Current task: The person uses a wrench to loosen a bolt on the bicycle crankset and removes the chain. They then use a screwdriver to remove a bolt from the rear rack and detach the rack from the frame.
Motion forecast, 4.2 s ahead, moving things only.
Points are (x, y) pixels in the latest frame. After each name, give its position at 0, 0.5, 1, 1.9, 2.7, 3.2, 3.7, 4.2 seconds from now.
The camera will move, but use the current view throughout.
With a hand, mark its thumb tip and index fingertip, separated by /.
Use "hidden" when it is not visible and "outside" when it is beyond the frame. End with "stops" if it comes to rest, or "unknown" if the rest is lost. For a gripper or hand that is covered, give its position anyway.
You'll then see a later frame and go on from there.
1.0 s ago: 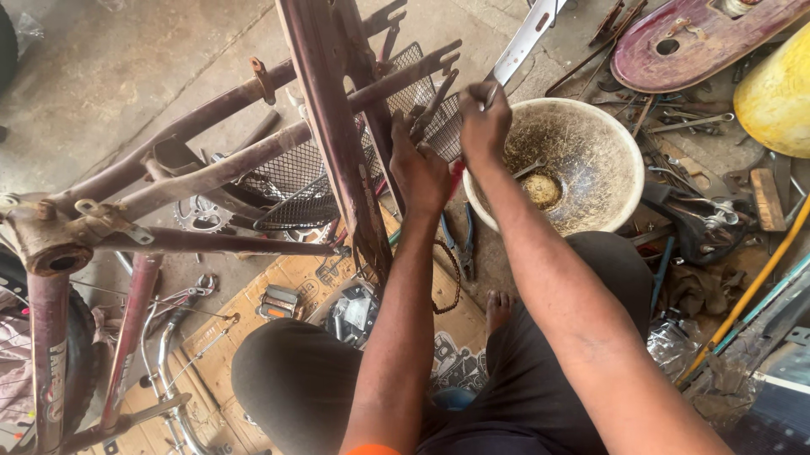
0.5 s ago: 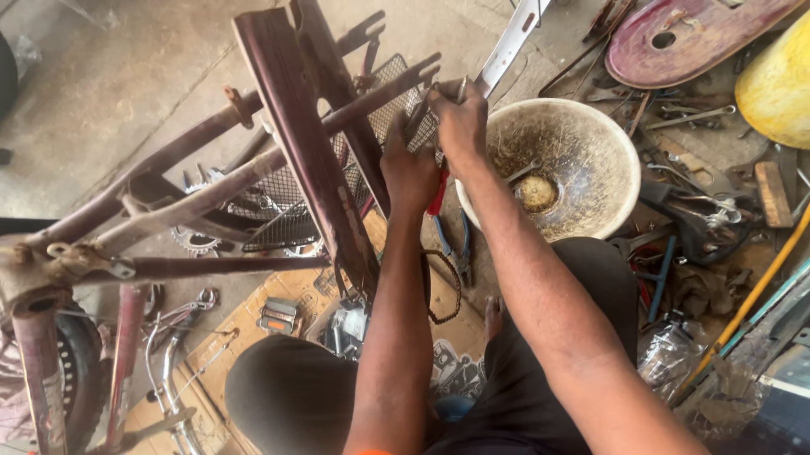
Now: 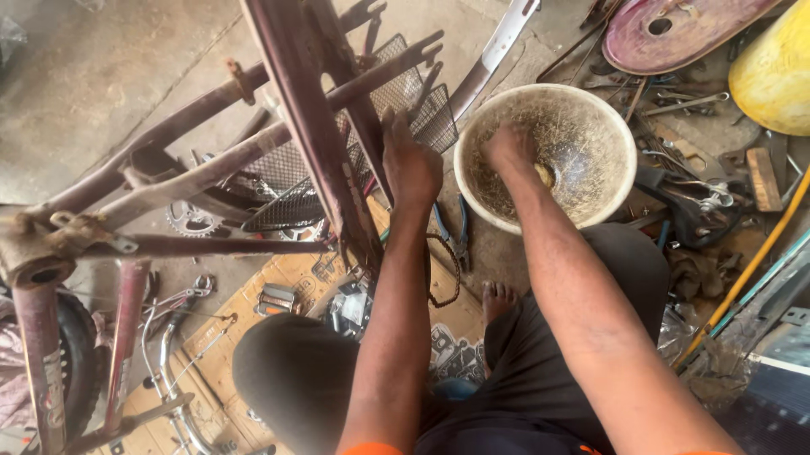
red-handled screwdriver: (473, 165) (504, 166) stops
rear rack with wire mesh guard: (421, 104) (415, 109) (417, 118) (407, 128) (417, 122) (413, 131) (421, 121) hidden
maroon bicycle frame: (213, 174) (213, 174) (213, 174) (213, 174) (213, 174) (213, 174) (172, 195) (176, 189)
left hand: (412, 153)/(400, 108) (410, 157)/(396, 102) (407, 160)/(398, 122) (428, 174)/(423, 168) (439, 190)/(429, 176) (332, 190)/(273, 161) (332, 218)/(325, 214) (326, 214)/(315, 206)
right hand: (487, 145)/(498, 138) (435, 104)/(433, 93) (436, 90)/(436, 95) (424, 117)/(409, 110) (465, 119)/(463, 92) (413, 123)/(412, 127) (426, 97)/(432, 102) unknown

